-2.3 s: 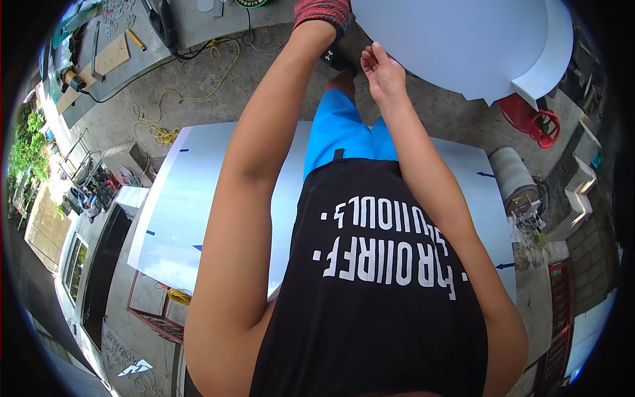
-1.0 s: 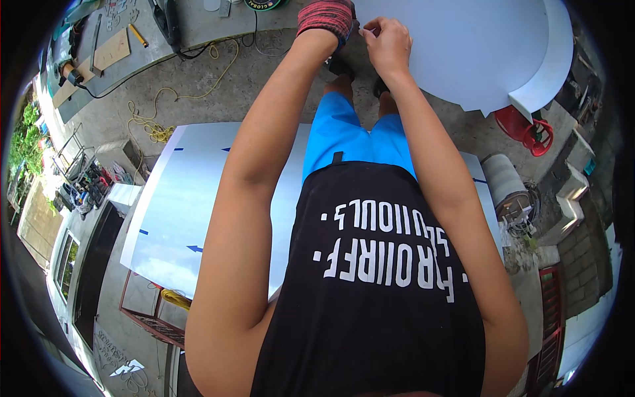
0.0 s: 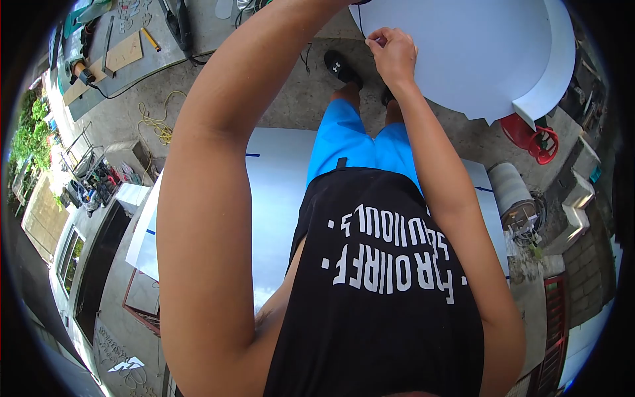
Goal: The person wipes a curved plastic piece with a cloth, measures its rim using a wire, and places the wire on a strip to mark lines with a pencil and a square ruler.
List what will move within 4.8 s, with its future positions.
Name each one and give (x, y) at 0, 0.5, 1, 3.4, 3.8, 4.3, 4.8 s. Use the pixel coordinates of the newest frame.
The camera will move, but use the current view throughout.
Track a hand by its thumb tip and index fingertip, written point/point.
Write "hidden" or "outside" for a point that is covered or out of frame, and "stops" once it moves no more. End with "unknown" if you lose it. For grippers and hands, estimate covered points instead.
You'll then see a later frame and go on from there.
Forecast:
thin black wire: (365, 28) (365, 22) (359, 22) (355, 22) (364, 22) (308, 47) (268, 114)

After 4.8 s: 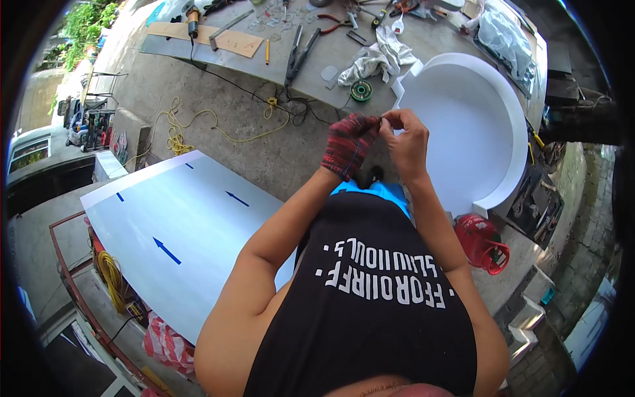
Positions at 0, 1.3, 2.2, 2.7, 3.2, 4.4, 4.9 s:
thin black wire: (381, 121) (276, 119) (226, 102) (239, 70) (214, 52) (195, 59) (188, 53)
left hand: (377, 131)/(377, 122) (268, 130)/(262, 128) (212, 126)/(215, 118) (224, 111)/(228, 109) (194, 96)/(199, 95) (186, 26)/(176, 33) (195, 23)/(188, 22)
right hand: (386, 122)/(387, 119) (285, 130)/(286, 112) (245, 91)/(245, 89) (269, 19)/(272, 16) outside (201, 54)/(203, 52) (183, 54)/(184, 52)

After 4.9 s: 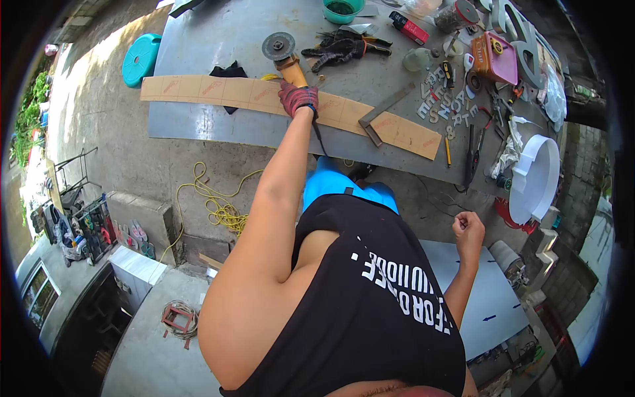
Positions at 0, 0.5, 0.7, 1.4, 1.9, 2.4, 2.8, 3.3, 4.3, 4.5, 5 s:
thin black wire: (435, 201) (413, 203) (420, 197) (435, 197) (436, 192) (429, 185) (436, 191) (437, 176) (409, 148) stops
orange angle grinder: (291, 69) (241, 44) (241, 47) (242, 52) stops
long brown paper-covered strip: (288, 99) (288, 99) (288, 99) (301, 105) (305, 115) (310, 118) stops
metal square ruler: (381, 107) (381, 107) (381, 107) (381, 107) (381, 107) (395, 119) (376, 83) (352, 79) stops
left hand: (314, 89)/(283, 81) (258, 65)/(236, 55) (260, 67)/(234, 56) (321, 123)/(327, 91) (335, 130)/(335, 100) (397, 138)/(388, 118) (372, 96)/(371, 83) (412, 169)/(408, 169) (366, 137)/(357, 135) stops
right hand: (459, 220)/(460, 218) (453, 221)/(455, 219) (450, 221)/(452, 220) (460, 213)/(462, 211) (450, 208)/(452, 205) (447, 201)/(449, 198) (450, 201)/(452, 199) (458, 186)/(458, 185) (451, 163)/(452, 162) stops

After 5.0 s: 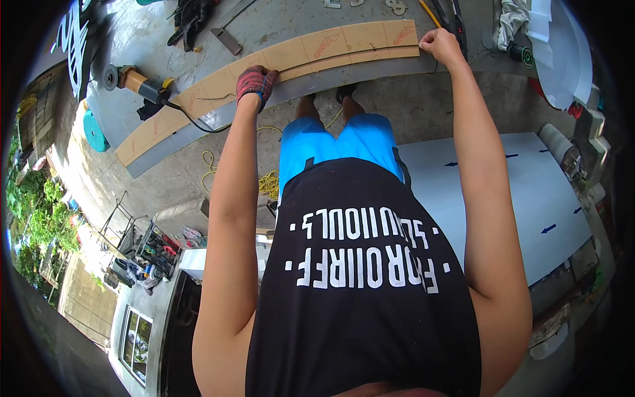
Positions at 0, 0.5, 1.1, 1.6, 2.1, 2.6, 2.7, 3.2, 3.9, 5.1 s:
thin black wire: (342, 55) (337, 56) (286, 68) (313, 60) (340, 57) (347, 56) (348, 56) (347, 56) (346, 57) (339, 58)
left hand: (276, 72)/(267, 76) (275, 72)/(267, 75) (267, 75)/(259, 77) (260, 78)/(256, 80) (265, 76)/(259, 79) (273, 75)/(265, 78) stops
right hand: (422, 45)/(424, 43) (414, 44)/(418, 40) (291, 70)/(297, 63) (386, 53)/(395, 45) (415, 60)/(417, 58) (421, 53)/(424, 51) stops

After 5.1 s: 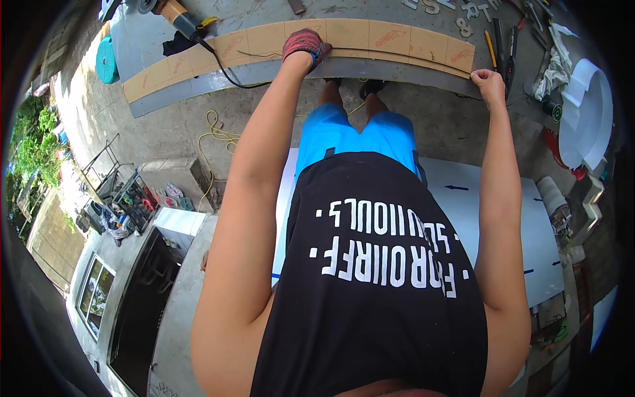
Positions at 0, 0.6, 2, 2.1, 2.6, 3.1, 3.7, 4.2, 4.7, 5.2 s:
thin black wire: (397, 54) (368, 49) (290, 55) (274, 53) (251, 57) (264, 54) (348, 46) (350, 47) (274, 54) hidden
yellow pencil: (491, 50) (491, 50) (491, 50) (491, 50) (491, 50) (491, 50) (488, 39) (484, 32) (259, 27) (245, 38)
left hand: (329, 45)/(316, 47) (328, 45)/(315, 46) (256, 52)/(249, 53) (256, 51)/(249, 53) (225, 67)/(215, 62) (265, 73)/(245, 55) (266, 72)/(246, 52) (266, 73)/(246, 54) (263, 73)/(242, 56) (263, 76)/(241, 57)
right hand: (472, 74)/(474, 75) (391, 53)/(395, 45) (285, 51)/(291, 43) (270, 53)/(276, 45) (271, 53)/(277, 46) (270, 53)/(277, 46) (485, 39)/(490, 39) (479, 29)/(485, 28) (240, 34)/(238, 29) (223, 55)/(227, 50)

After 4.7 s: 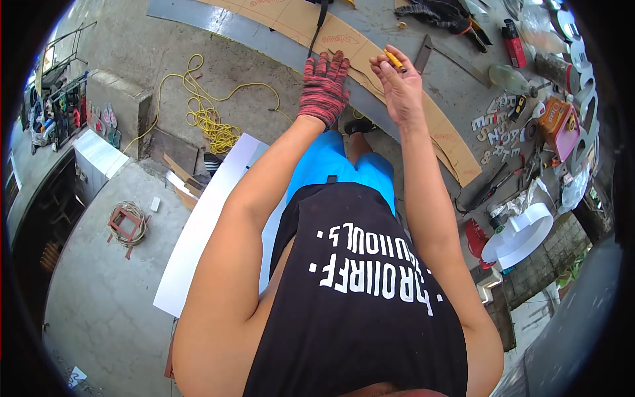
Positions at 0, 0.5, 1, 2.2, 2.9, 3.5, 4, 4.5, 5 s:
thin black wire: (375, 87) hidden hidden hidden (368, 85) (388, 98) (399, 112) (467, 187) (507, 221)
yellow pencil: (395, 62) (341, 42) hidden (342, 42) (352, 28) (455, 176) (479, 216) (463, 213) (478, 276)
left hand: (348, 91)/(346, 60) (344, 91)/(342, 59) (344, 88)/(342, 57) (346, 90)/(342, 57) (345, 90)/(344, 58) (339, 72)/(346, 58) (342, 56)/(344, 53) (460, 132)/(459, 127) (488, 237)/(495, 224)
right hand: (393, 60)/(389, 50) (337, 45)/(340, 42) unknown

